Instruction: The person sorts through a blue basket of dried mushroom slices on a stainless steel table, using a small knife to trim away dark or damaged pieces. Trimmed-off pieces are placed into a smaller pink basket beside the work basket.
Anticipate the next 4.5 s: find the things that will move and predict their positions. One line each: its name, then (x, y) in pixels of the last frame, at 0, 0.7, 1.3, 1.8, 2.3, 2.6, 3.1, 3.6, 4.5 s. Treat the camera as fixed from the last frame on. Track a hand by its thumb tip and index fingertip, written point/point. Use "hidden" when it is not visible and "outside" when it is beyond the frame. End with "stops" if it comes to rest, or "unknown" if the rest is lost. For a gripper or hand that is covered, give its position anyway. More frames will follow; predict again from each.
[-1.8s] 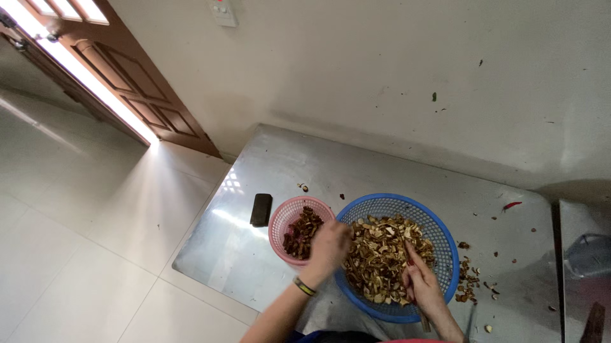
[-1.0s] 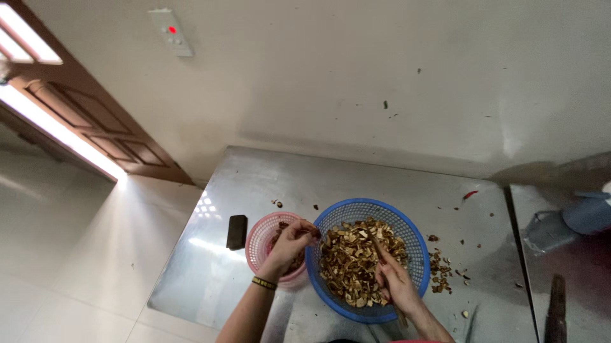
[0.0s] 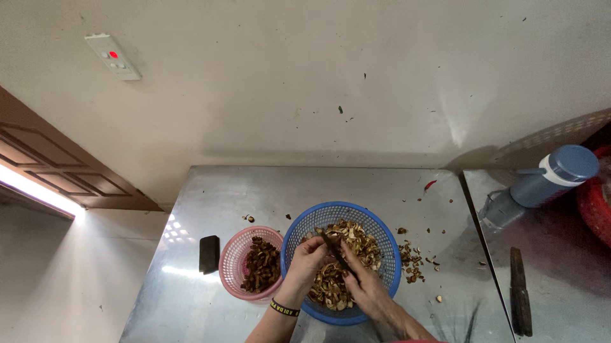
dark-bladed knife with wooden handle: (348, 270) (350, 275) (354, 275) (362, 277) (366, 274) (358, 278) (367, 275) (355, 277) (363, 266)
left hand: (327, 244)/(334, 241) (331, 249)/(338, 240) (336, 252)/(340, 246) (331, 248)/(332, 241) (328, 250)/(335, 250) (333, 255)/(338, 254) (334, 256)/(334, 255) (334, 257)/(333, 258) (329, 256)/(324, 258)
right hand: (348, 274)/(345, 239) (350, 280)/(345, 246) (347, 274)/(346, 250) (355, 274)/(348, 239) (370, 262)/(351, 245) (352, 281)/(357, 245) (359, 266)/(354, 237) (346, 275)/(344, 248) (357, 259)/(353, 232)

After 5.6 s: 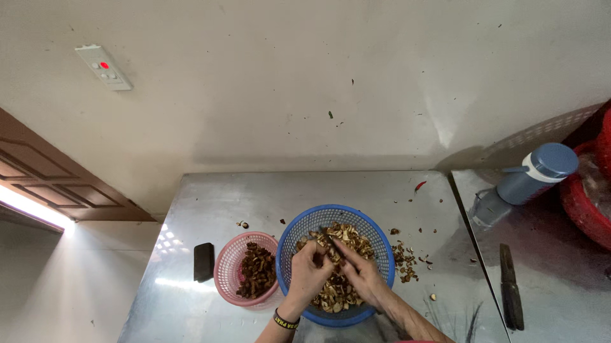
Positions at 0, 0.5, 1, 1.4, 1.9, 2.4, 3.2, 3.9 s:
right hand: (344, 263)/(337, 238) (342, 277)/(333, 248) (344, 251)/(335, 239) (339, 274)/(332, 247) (350, 254)/(339, 243) (340, 275)/(331, 249) (342, 276)/(331, 249) (343, 276)/(336, 252)

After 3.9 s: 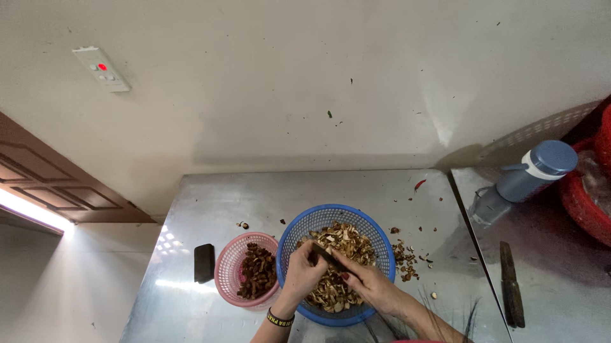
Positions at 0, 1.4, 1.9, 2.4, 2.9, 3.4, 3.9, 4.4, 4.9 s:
dark-bladed knife with wooden handle: (349, 273) (360, 279) (365, 263) (353, 268) (363, 273) (355, 271) (337, 271) (390, 251) (362, 272)
dark brown mushroom piece: (314, 254) (315, 255) (315, 254) (324, 247) (323, 249) (313, 250) hidden hidden hidden
dark brown mushroom piece: hidden hidden hidden hidden hidden hidden hidden (217, 257) (259, 243)
left hand: (325, 257)/(323, 255) (322, 257)/(322, 255) (317, 256)/(319, 250) (327, 248)/(329, 250) (323, 253)/(324, 254) (307, 236)/(322, 249) (298, 244)/(313, 241) (223, 252)/(215, 250) (260, 244)/(264, 236)
right hand: (345, 276)/(337, 252) (353, 261)/(340, 247) (363, 245)/(344, 236) (350, 269)/(346, 246) (354, 255)/(342, 239) (353, 258)/(344, 243) (325, 263)/(326, 249) (377, 244)/(378, 235) (351, 252)/(341, 238)

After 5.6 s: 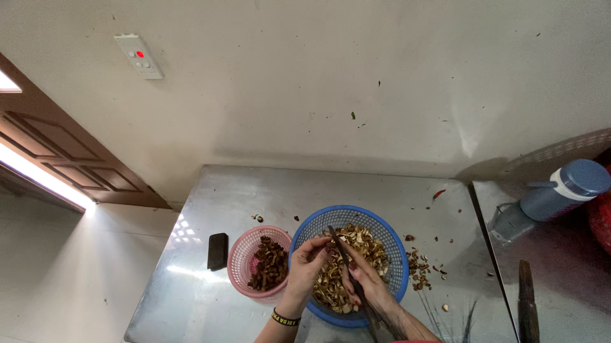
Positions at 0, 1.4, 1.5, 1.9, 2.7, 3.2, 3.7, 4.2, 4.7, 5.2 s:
dark-bladed knife with wooden handle: (353, 277) (379, 284) (379, 283) (383, 285) (430, 289) (369, 284) (355, 269) (355, 275) (356, 277) (373, 264)
dark brown mushroom piece: (328, 244) (358, 251) (357, 253) (360, 260) (359, 257) (349, 251) (332, 248) stops
left hand: (328, 249)/(330, 240) (361, 263)/(367, 248) (363, 265)/(367, 250) (365, 273)/(363, 259) (361, 253)/(367, 255) (347, 251)/(350, 249) (336, 248)/(341, 247) (330, 250)/(336, 249) (336, 251)/(342, 252) (330, 250)/(334, 248)
right hand: (352, 263)/(341, 242) (372, 287)/(370, 255) (371, 288)/(371, 252) (372, 282)/(372, 259) (430, 278)/(435, 257) (365, 278)/(361, 250) (349, 267)/(345, 246) (350, 277)/(345, 247) (350, 278)/(345, 249) (369, 259)/(364, 236)

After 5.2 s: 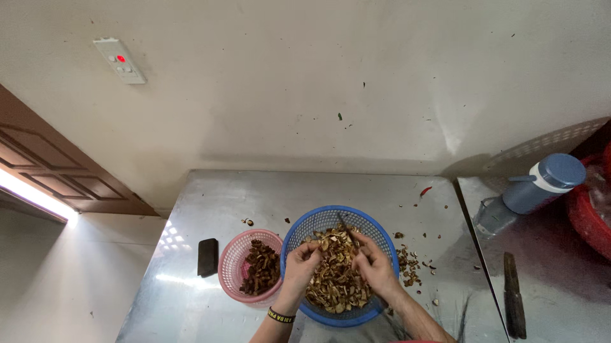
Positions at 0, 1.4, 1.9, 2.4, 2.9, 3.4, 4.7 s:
dark-bladed knife with wooden handle: (363, 260) (361, 271) (348, 274) (360, 269) (367, 266) (350, 272) (374, 276)
left hand: (319, 248)/(324, 247) (330, 251)/(335, 246) (329, 249)/(331, 252) (321, 245)/(323, 246) (325, 249)/(326, 251) (330, 254)/(329, 255) (331, 256)/(330, 249)
right hand: (359, 255)/(353, 233) (361, 256)/(343, 247) (343, 277)/(340, 247) (351, 267)/(345, 237) (359, 256)/(356, 233) (345, 272)/(337, 250) (366, 257)/(362, 242)

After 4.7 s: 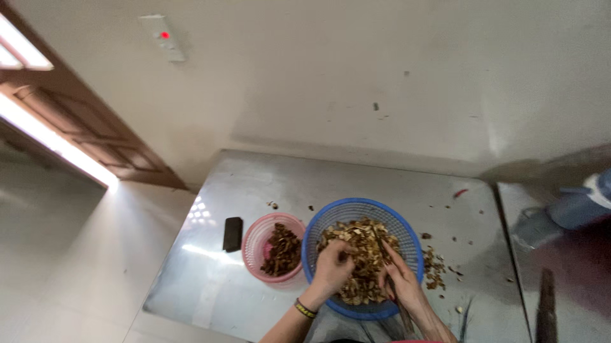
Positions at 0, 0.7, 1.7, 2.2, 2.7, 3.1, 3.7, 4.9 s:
dark-bladed knife with wooden handle: (392, 280) (384, 274) (370, 273) (372, 273) (390, 275) (379, 276) (381, 277) (399, 285)
dark brown mushroom piece: hidden (270, 239) (343, 247) (344, 247) (346, 249) (351, 254) stops
left hand: (350, 254)/(350, 247) (273, 237)/(267, 230) (356, 246)/(359, 246) (355, 246)/(358, 248) (352, 250)/(354, 253) (362, 256)/(360, 257) (366, 257)/(364, 257) (359, 257)/(357, 260)
right hand: (387, 260)/(384, 243) (379, 255)/(373, 239) (364, 271)/(363, 243) (367, 275)/(366, 244) (383, 268)/(376, 240) (373, 277)/(368, 251) (375, 276)/(371, 251) (392, 269)/(386, 245)

